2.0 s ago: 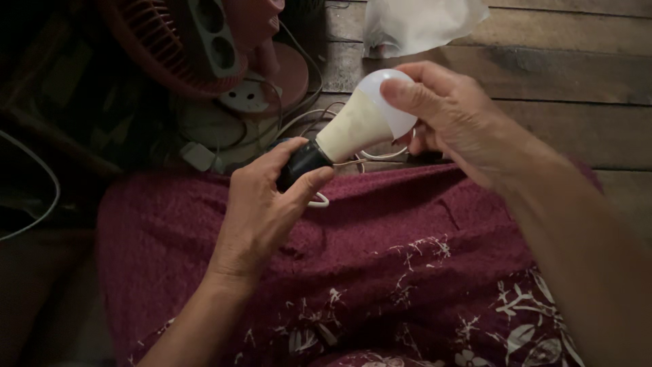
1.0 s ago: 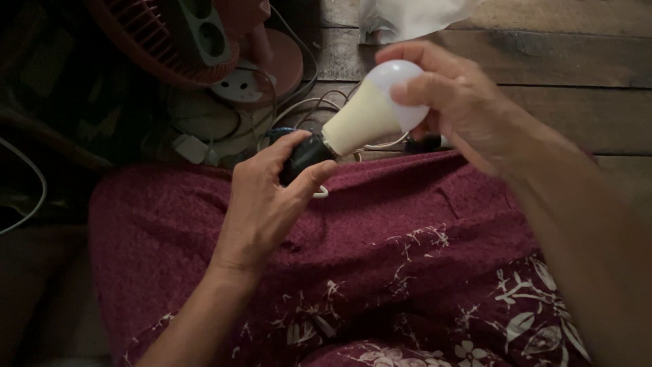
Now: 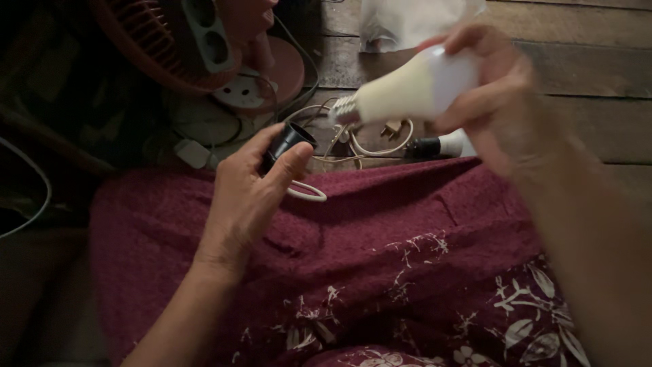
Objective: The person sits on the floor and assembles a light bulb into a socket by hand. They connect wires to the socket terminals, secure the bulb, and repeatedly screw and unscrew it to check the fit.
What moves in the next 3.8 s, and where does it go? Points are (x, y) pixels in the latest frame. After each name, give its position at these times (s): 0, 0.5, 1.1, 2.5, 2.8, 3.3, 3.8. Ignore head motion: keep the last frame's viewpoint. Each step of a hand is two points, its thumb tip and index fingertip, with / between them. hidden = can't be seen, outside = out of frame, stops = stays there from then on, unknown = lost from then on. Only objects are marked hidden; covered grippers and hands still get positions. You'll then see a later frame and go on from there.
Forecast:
large white and cream light bulb: (410, 90) (505, 54) (430, 83) (395, 117) (394, 128) (393, 116) (390, 122)
black bulb socket with white cord: (288, 148) (279, 150) (318, 149) (315, 161) (313, 163) (314, 160) (311, 154)
left hand: (307, 148)/(299, 134) (300, 150)/(284, 132) (345, 165)/(330, 127) (340, 181)/(332, 140) (341, 180)/(329, 135) (339, 176)/(329, 141) (342, 172)/(328, 130)
right hand: (440, 116)/(446, 54) (536, 62)/(565, 1) (461, 80)/(458, 26) (431, 75)/(407, 90) (425, 89)/(413, 110) (428, 122)/(406, 80) (436, 86)/(414, 96)

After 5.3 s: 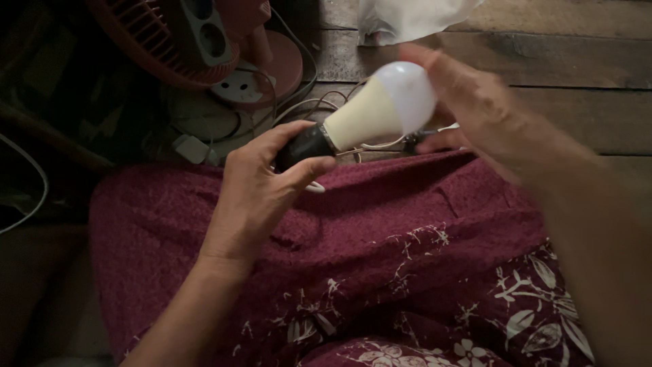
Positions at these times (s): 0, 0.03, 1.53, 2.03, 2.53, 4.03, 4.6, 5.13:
large white and cream light bulb: (379, 108) (374, 105) (377, 112) (389, 117) (377, 112) (276, 126) (281, 129) (281, 135)
black bulb socket with white cord: (305, 149) (302, 149) (304, 148) (316, 154) (305, 155) (220, 179) (216, 175) (213, 177)
left hand: (332, 169)/(318, 132) (331, 168)/(318, 131) (336, 163)/(318, 122) (346, 170)/(334, 141) (332, 165)/(317, 137) (243, 187)/(234, 162) (243, 190)/(232, 159) (240, 194)/(229, 160)
right hand: (437, 67)/(403, 80) (432, 83)/(403, 78) (416, 94)/(396, 75) (414, 105)/(394, 78) (418, 96)/(400, 60) (306, 126)/(287, 79) (300, 111)/(291, 84) (306, 93)/(294, 94)

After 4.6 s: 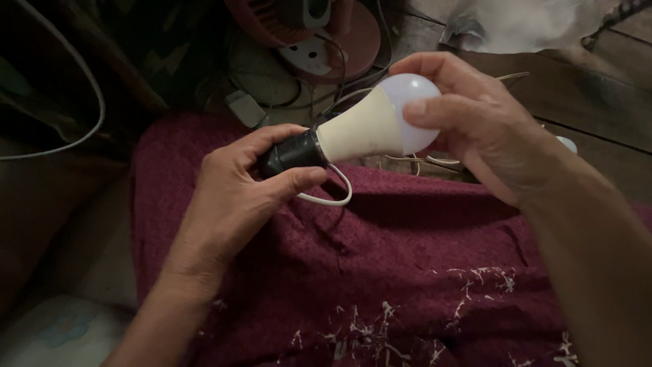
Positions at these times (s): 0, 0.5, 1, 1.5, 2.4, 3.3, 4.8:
large white and cream light bulb: (377, 122) (372, 128) (340, 143) (328, 122) (333, 101) (442, 100) (539, 117)
black bulb socket with white cord: (294, 155) (289, 155) (251, 168) (238, 157) (247, 146) (337, 142) (407, 144)
left hand: (321, 178)/(312, 140) (315, 180)/(307, 141) (282, 192)/(275, 149) (276, 177)/(260, 137) (282, 163)/(266, 131) (370, 157)/(355, 132) (437, 165)/(417, 132)
right hand: (414, 110)/(397, 75) (426, 91)/(393, 86) (380, 138)/(358, 99) (363, 114)/(342, 75) (386, 56)/(348, 47) (476, 130)/(487, 42) (599, 124)/(591, 46)

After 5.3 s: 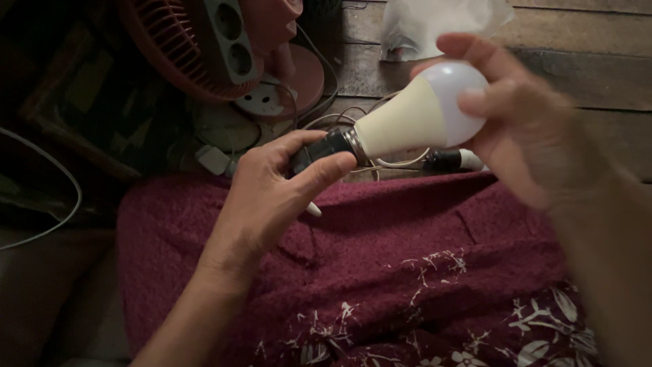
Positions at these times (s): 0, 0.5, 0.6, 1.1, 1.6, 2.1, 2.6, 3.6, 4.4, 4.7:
large white and cream light bulb: (416, 114) (472, 61) (511, 42) (453, 88) (419, 114) (416, 131) (413, 128) (413, 128) (409, 132) (399, 126)
black bulb socket with white cord: (325, 154) (304, 138) (299, 134) (316, 142) (327, 150) (321, 156) (324, 158) (326, 157) (322, 159) (317, 160)
left hand: (349, 159)/(337, 143) (316, 133)/(320, 132) (312, 129)/(316, 128) (338, 145)/(325, 128) (356, 172)/(341, 132) (352, 183)/(341, 139) (355, 183)/(346, 138) (356, 182)/(345, 137) (352, 183)/(342, 138) (349, 178)/(338, 138)
right hand: (456, 99)/(438, 50) (522, 59)/(519, 9) (574, 23)/outside (515, 57)/(493, 32) (457, 84)/(448, 48) (462, 92)/(427, 87) (474, 98)/(430, 89) (465, 90)/(427, 98) (456, 98)/(421, 103) (451, 119)/(425, 89)

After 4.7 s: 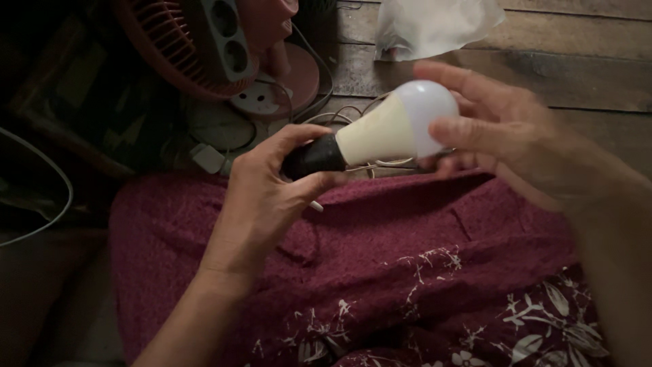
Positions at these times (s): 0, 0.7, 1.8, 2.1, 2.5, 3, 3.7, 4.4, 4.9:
large white and cream light bulb: (397, 125) (401, 128) (406, 126) (401, 113) (400, 122) (403, 125) (403, 120) (403, 121) (404, 113)
black bulb socket with white cord: (315, 159) (320, 159) (325, 167) (319, 156) (317, 161) (319, 161) (320, 157) stops
right hand: (450, 118)/(423, 88) (442, 117)/(418, 95) (437, 132)/(412, 88) (462, 112)/(439, 63) (442, 146)/(439, 86) (436, 135)/(431, 83) (461, 101)/(444, 77) (446, 85)/(422, 88) (457, 85)/(435, 72)

